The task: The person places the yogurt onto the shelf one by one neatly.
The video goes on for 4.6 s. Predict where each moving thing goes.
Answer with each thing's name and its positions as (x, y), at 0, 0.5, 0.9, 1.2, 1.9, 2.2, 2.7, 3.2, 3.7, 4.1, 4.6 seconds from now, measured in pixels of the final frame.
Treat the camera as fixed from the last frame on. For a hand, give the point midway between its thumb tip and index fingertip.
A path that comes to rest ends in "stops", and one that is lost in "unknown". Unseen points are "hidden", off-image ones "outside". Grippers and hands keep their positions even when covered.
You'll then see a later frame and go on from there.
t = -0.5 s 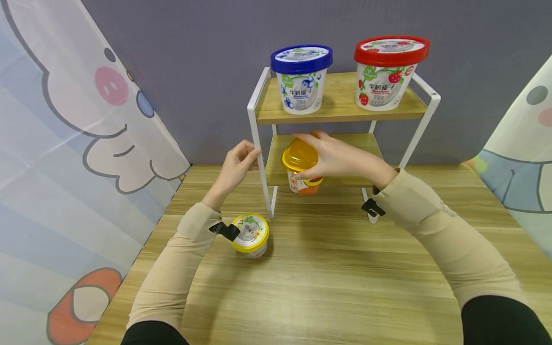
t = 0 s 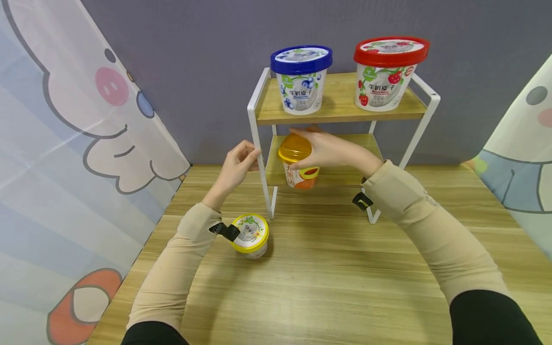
right hand: (290, 146) (290, 140) (288, 139) (289, 138) (314, 138) (329, 147) (353, 161) (391, 162) (420, 159) (426, 154) (417, 155)

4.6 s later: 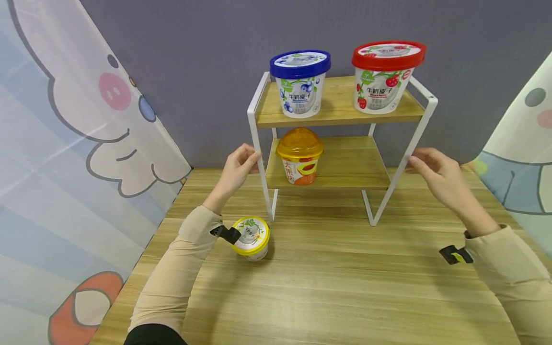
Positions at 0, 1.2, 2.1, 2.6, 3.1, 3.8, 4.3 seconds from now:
left hand: (257, 154) (252, 159) (250, 222) (251, 237) (252, 242) (254, 241) (255, 239)

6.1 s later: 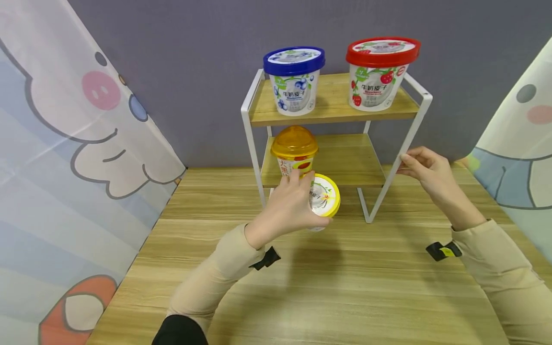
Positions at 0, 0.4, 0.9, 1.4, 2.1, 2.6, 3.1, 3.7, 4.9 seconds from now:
white yogurt cup with flat yellow-rimmed lid: (317, 201) (339, 190) (361, 174) (362, 166) (358, 162) (357, 162) (357, 162) (357, 159) (357, 155)
left hand: (324, 198) (348, 184) (369, 169) (374, 160) (369, 153) (364, 158) (353, 165) (358, 162) (358, 157)

